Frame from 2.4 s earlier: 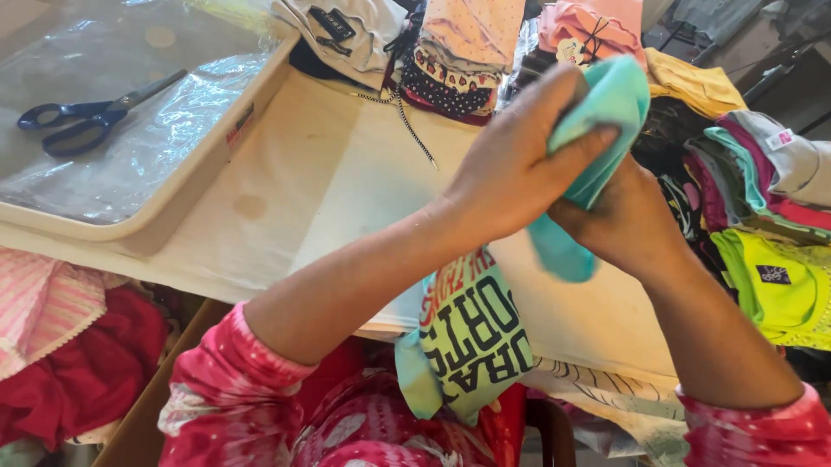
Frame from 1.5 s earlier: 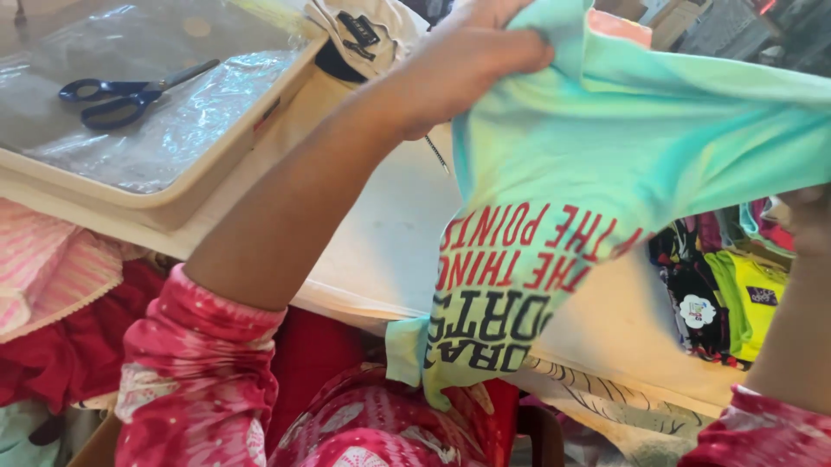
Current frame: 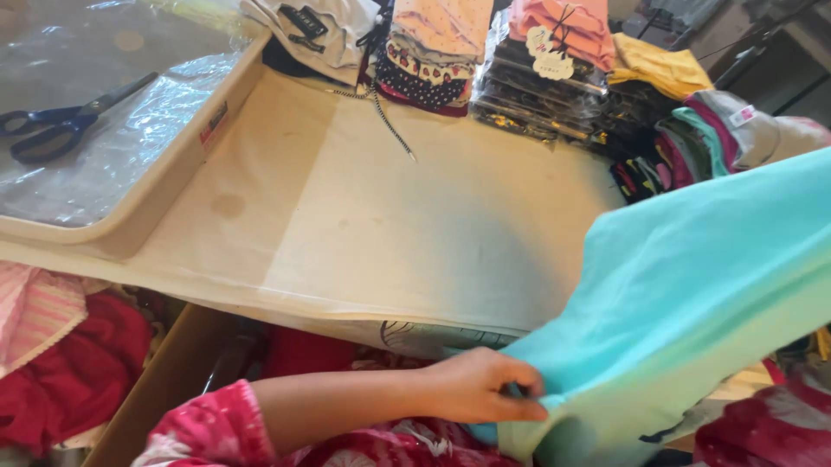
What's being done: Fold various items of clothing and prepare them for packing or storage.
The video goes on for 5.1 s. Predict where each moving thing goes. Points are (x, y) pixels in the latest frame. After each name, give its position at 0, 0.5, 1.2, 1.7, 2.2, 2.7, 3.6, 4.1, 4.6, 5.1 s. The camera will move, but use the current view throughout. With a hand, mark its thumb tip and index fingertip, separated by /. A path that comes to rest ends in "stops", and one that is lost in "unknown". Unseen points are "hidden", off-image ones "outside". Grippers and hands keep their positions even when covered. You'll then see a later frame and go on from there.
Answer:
mint green printed T-shirt: (675, 305) (565, 199) (450, 142) (451, 186) (458, 212) (477, 183) (460, 185) (470, 174) (475, 175) (469, 182)
left hand: (536, 418)/(538, 403) (444, 99)/(449, 37) (272, 184)/(294, 174) (280, 272)/(294, 261) (258, 299)/(281, 286) (302, 155)/(306, 142) (318, 170)/(285, 165) (317, 193)/(274, 182) (311, 196)/(266, 185) (302, 223)/(252, 191)

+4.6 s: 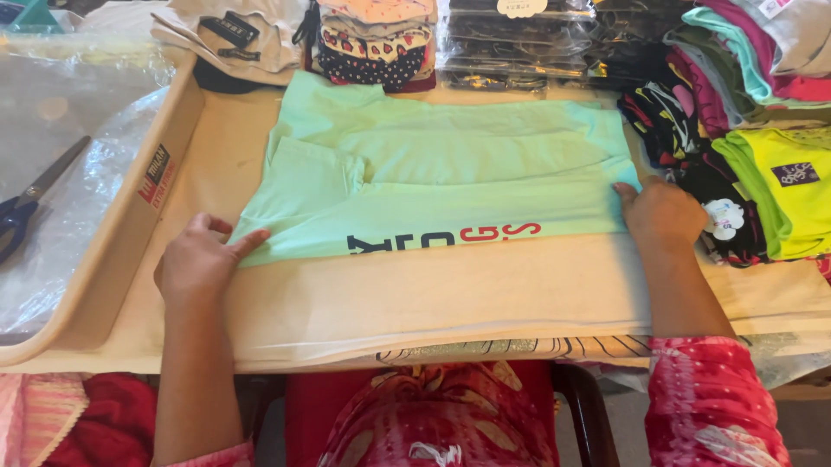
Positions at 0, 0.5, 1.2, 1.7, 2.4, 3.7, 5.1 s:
mint green printed T-shirt: (441, 171) (434, 182) (426, 201) (433, 204) (435, 201) (436, 207) (424, 220)
left hand: (268, 236)/(222, 234) (260, 269)/(207, 245) (259, 175)/(237, 167) (251, 163)/(236, 158) (277, 194)/(279, 183) (303, 156)/(276, 130) (243, 184)/(249, 161)
right hand: (616, 187)/(651, 195) (620, 192)/(662, 180) (594, 201)/(619, 200) (594, 203)/(621, 204) (595, 205)/(617, 205) (594, 169)/(607, 166) (608, 160)/(606, 146)

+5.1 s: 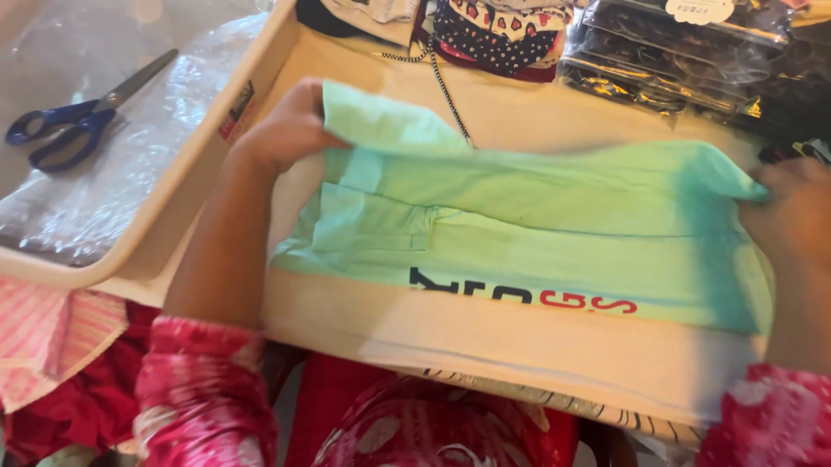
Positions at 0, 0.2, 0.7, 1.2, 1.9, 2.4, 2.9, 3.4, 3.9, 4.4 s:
mint green printed T-shirt: (526, 227) (515, 235) (524, 245) (529, 240) (518, 250) (524, 240) (541, 253) (541, 256) (544, 247) (543, 249)
left hand: (358, 146)/(370, 121) (329, 231)/(347, 208) (293, 223)/(311, 221) (350, 142)/(337, 137) (375, 169)/(370, 147) (408, 208)/(388, 145) (393, 163)/(384, 175) (386, 154)/(382, 177) (377, 177)/(373, 124) (363, 218)/(380, 182)
right hand: (751, 211)/(755, 195) (745, 258)/(743, 242) (757, 287)/(731, 279) (700, 255)/(720, 223) (780, 248)/(797, 227) (767, 246)/(774, 233) (616, 218)/(620, 211) (441, 211)/(451, 204) (458, 186)/(465, 155) (448, 212)/(441, 200)

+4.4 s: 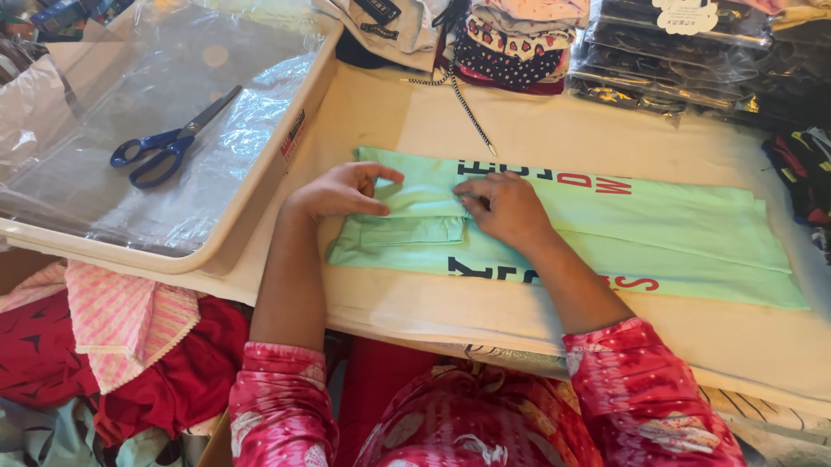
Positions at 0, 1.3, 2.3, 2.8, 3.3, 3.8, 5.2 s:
mint green printed T-shirt: (558, 231) (555, 225) (562, 222) (504, 215) (486, 212) (478, 211) (478, 211)
left hand: (387, 211)/(400, 179) (419, 219)/(397, 148) (588, 272)/(590, 212) (533, 148)/(542, 163) (530, 211)/(511, 126) (556, 233)/(536, 162) (562, 268)/(544, 168)
right hand: (465, 202)/(457, 192) (768, 233)/(829, 241) (802, 212)/(796, 202) (647, 167)/(631, 140) (587, 203)/(597, 172) (571, 209)/(586, 176) (555, 183)/(565, 151)

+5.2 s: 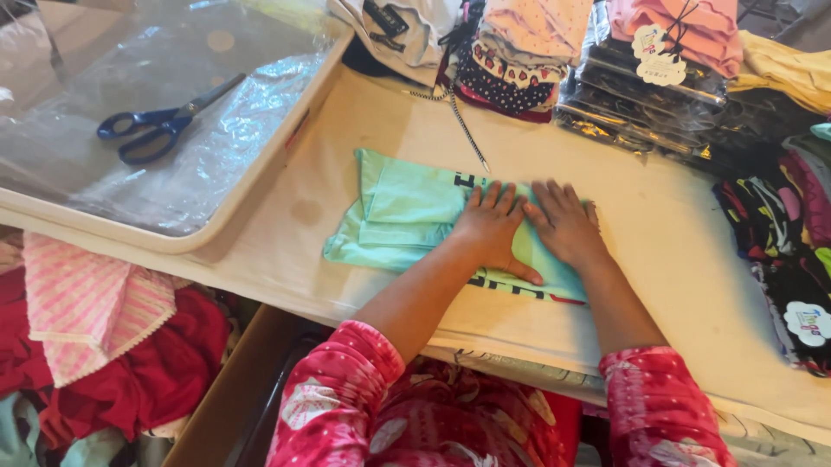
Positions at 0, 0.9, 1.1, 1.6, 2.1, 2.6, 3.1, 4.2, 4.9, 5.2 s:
right hand: (529, 209)/(538, 181) (601, 257)/(606, 270) (602, 282)/(609, 265) (595, 290)/(621, 272) (630, 281)/(628, 254) (583, 213)/(587, 203) (583, 214)/(577, 199) (567, 203)/(585, 181) (578, 219)/(603, 226) (575, 224)/(582, 227)

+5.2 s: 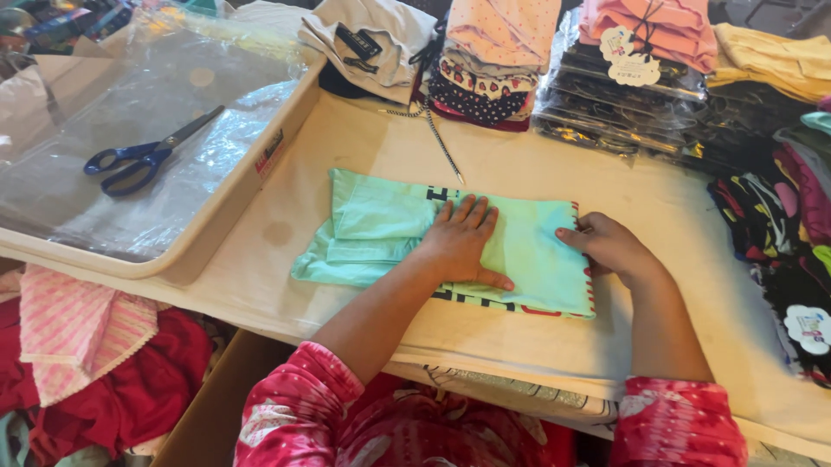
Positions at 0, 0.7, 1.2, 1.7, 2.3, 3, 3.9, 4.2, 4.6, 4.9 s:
mint green printed T-shirt: (448, 244) (556, 235) (605, 244) (563, 232) (524, 232) (516, 242) (528, 245) (527, 236) (528, 233) (602, 215)
left hand: (508, 292)/(490, 207) (529, 263)/(515, 197) (516, 242)/(513, 211) (502, 187)/(509, 193) (495, 215)/(483, 177) (501, 223)/(500, 187) (549, 295)/(541, 225) (553, 322)/(560, 229) (556, 258)/(559, 210) (578, 177)/(595, 181)
right hand: (557, 233)/(569, 236) (685, 202)/(658, 184) (744, 205)/(730, 191) (601, 161)/(617, 126) (561, 196)/(567, 168) (525, 235)/(537, 196) (571, 257)/(597, 250) (586, 251)/(598, 226) (612, 246)/(610, 218) (642, 234)/(615, 198)

